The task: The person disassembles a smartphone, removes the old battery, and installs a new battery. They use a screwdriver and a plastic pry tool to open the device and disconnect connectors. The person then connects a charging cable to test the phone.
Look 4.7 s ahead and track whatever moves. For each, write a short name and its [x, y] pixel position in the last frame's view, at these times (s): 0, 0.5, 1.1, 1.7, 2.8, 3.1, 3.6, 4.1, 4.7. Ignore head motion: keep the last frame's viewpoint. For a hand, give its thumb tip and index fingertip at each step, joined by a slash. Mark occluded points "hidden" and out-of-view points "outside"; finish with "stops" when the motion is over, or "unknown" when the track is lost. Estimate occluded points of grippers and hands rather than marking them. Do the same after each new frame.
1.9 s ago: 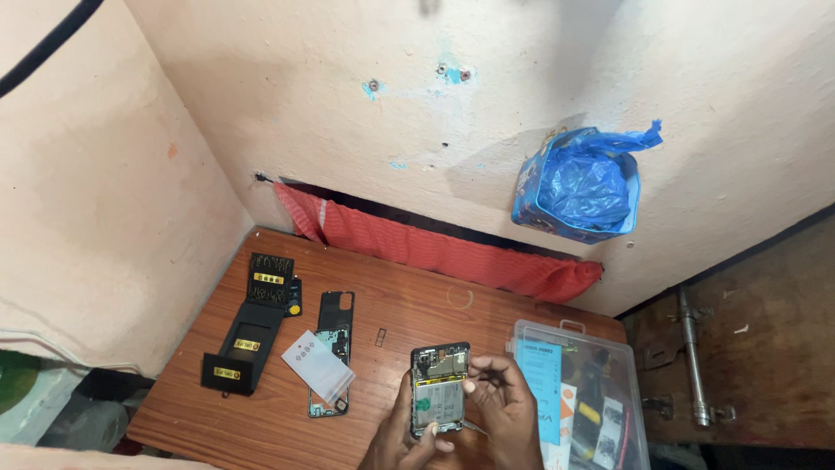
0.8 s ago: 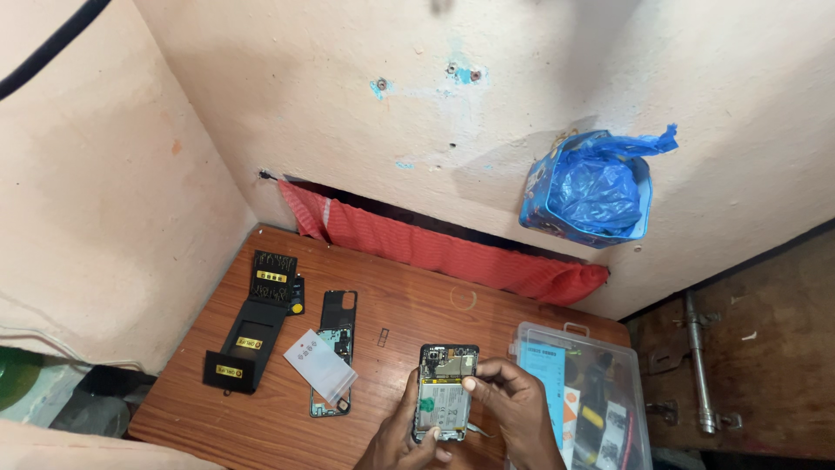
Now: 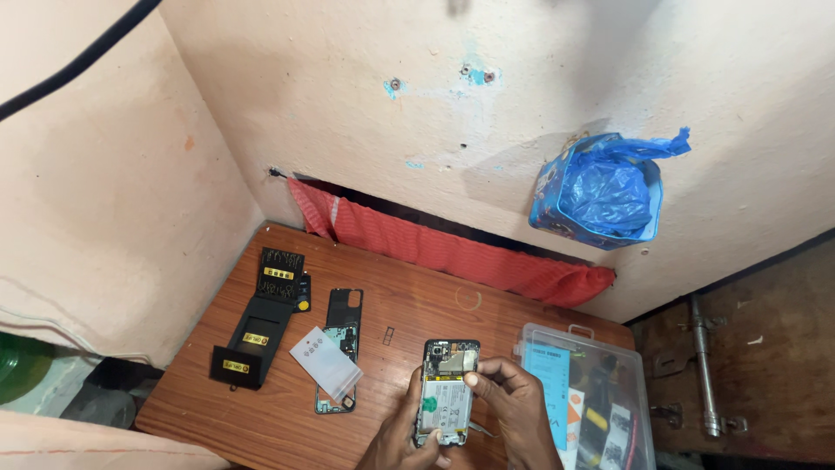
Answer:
opened smartphone with exposed battery: [447, 393] [444, 399] [433, 426] [427, 432] [428, 429] [427, 424] [424, 419] stops
left hand: [431, 435]/[420, 366] [446, 388]/[438, 359] [434, 400]/[429, 381] [429, 405]/[421, 395] [430, 406]/[419, 384] [428, 400]/[414, 375] [425, 395]/[415, 375] [424, 396]/[418, 378] [422, 393]/[411, 372]
right hand: [470, 377]/[470, 373] [466, 381]/[462, 378] [469, 412]/[468, 390] [456, 424]/[447, 400] [448, 405]/[448, 405] [448, 402]/[447, 399] [450, 404]/[455, 389] [449, 399]/[454, 387] [447, 394]/[446, 379]

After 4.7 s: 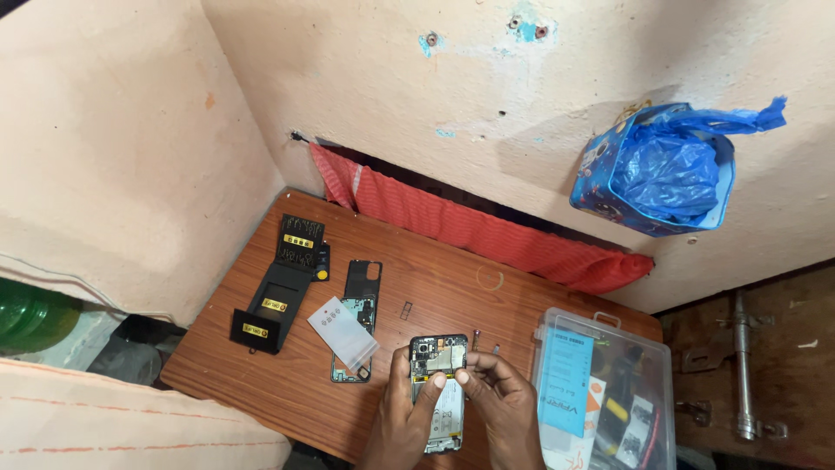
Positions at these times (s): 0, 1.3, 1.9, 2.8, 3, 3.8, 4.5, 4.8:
left hand: [437, 372]/[426, 350] [439, 367]/[426, 347] [441, 371]/[430, 349] [441, 388]/[430, 361] [442, 390]/[431, 364] [446, 407]/[432, 380] [437, 392]/[427, 369] [437, 392]/[426, 369]
right hand: [462, 375]/[461, 359] [456, 366]/[457, 365] [460, 374]/[459, 367] [462, 392]/[468, 382] [463, 394]/[469, 385] [465, 408]/[474, 406] [460, 405]/[465, 397] [459, 404]/[464, 396]

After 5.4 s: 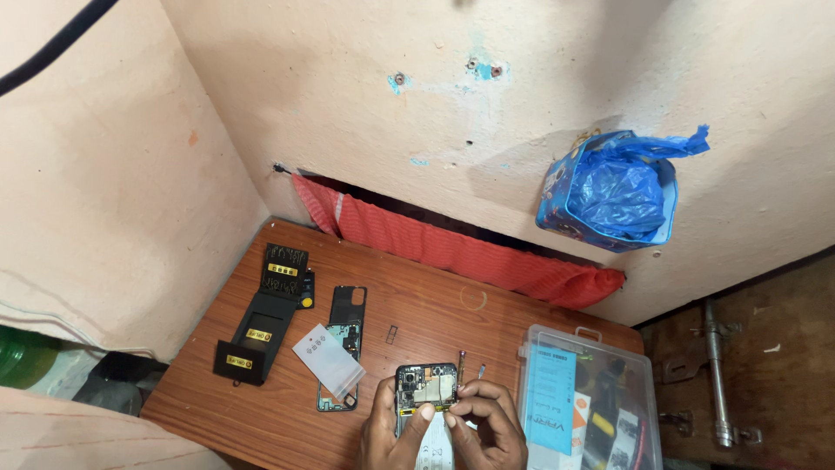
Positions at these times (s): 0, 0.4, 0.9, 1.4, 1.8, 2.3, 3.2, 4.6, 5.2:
opened smartphone with exposed battery: [428, 426] [428, 426] [429, 427] [428, 428] [427, 428] [429, 428] [429, 429] [427, 410] [428, 408]
left hand: [429, 404]/[420, 380] [429, 404]/[422, 380] [431, 407]/[420, 380] [429, 408]/[421, 380] [429, 405]/[422, 379] [430, 406]/[423, 380] [431, 408]/[425, 381] [428, 392]/[419, 363] [427, 389]/[413, 362]
right hand: [449, 416]/[453, 408] [448, 416]/[452, 408] [451, 415]/[458, 405] [451, 416]/[457, 408] [450, 417]/[454, 405] [451, 417]/[453, 406] [452, 417]/[454, 409] [454, 395]/[460, 377] [445, 390]/[445, 375]

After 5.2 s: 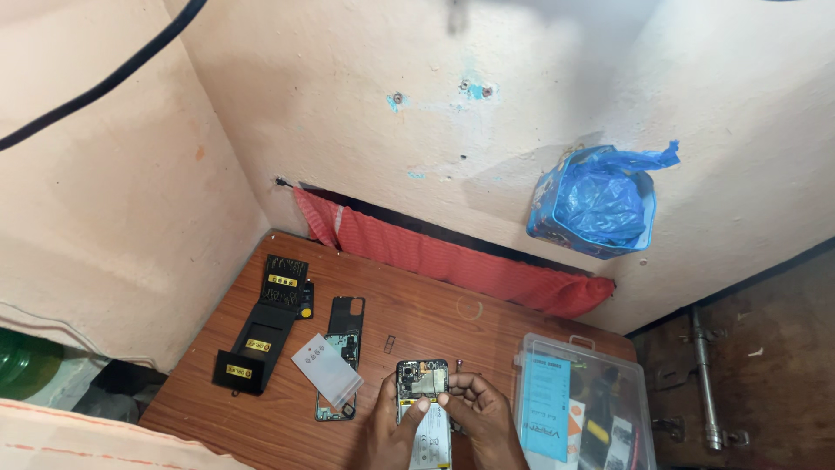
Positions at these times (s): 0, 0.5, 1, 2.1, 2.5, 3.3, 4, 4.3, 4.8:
opened smartphone with exposed battery: [425, 416] [427, 417] [429, 422] [409, 420] [408, 416] [400, 388] [397, 382] stops
left hand: [425, 398]/[411, 372] [427, 398]/[417, 373] [429, 406]/[417, 376] [420, 398]/[410, 392] [417, 389]/[406, 380] [407, 361]/[398, 356] [397, 355]/[386, 351] [397, 350]/[388, 351] [395, 348]/[386, 348]
right hand: [442, 398]/[442, 384] [444, 397]/[445, 389] [445, 402]/[445, 395] [435, 434]/[432, 428] [452, 445]/[449, 443] [443, 439]/[437, 424] [426, 440]/[438, 422] [428, 436]/[437, 430] [443, 431]/[445, 423]

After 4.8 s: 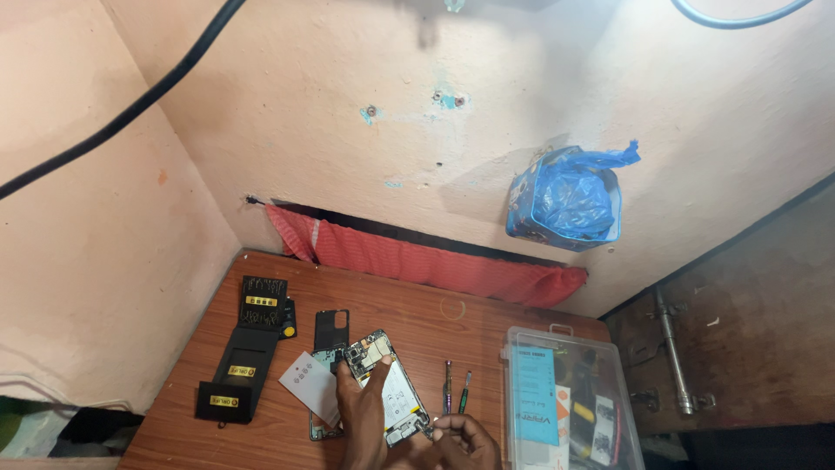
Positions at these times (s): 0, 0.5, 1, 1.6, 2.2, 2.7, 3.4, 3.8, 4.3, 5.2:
opened smartphone with exposed battery: [389, 386] [390, 390] [386, 389] [386, 386] [403, 374] [409, 371] [413, 382] [417, 384] [416, 389] [414, 381]
left hand: [386, 356]/[376, 357] [391, 360]/[379, 358] [388, 361]/[378, 361] [388, 355]/[377, 355] [416, 384]/[399, 363] [423, 415]/[405, 376] [429, 424]/[405, 366] [430, 430]/[410, 371] [433, 435]/[407, 373] [430, 427]/[405, 367]
right hand: [438, 434]/[439, 425] [427, 426]/[426, 417] [421, 423]/[421, 418] [423, 424]/[423, 417] [429, 415]/[428, 411] [438, 424]/[434, 418] [457, 424]/[452, 417] [460, 422]/[457, 414] [458, 421]/[453, 421] [462, 416]/[453, 410]

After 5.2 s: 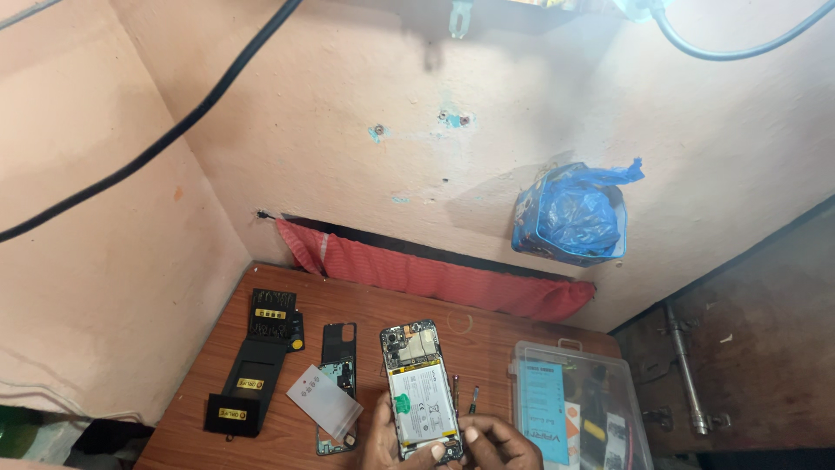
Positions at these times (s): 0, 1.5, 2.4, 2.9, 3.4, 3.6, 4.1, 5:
opened smartphone with exposed battery: [421, 393] [424, 398] [426, 404] [430, 409] [435, 413] [438, 418] [438, 420] [424, 394]
right hand: [470, 429]/[461, 423] [470, 435]/[464, 434] [463, 426]/[457, 415] [466, 411]/[457, 404] [468, 402]/[461, 390] [469, 394]/[459, 391] [470, 391]/[463, 404] [463, 424]/[455, 410]

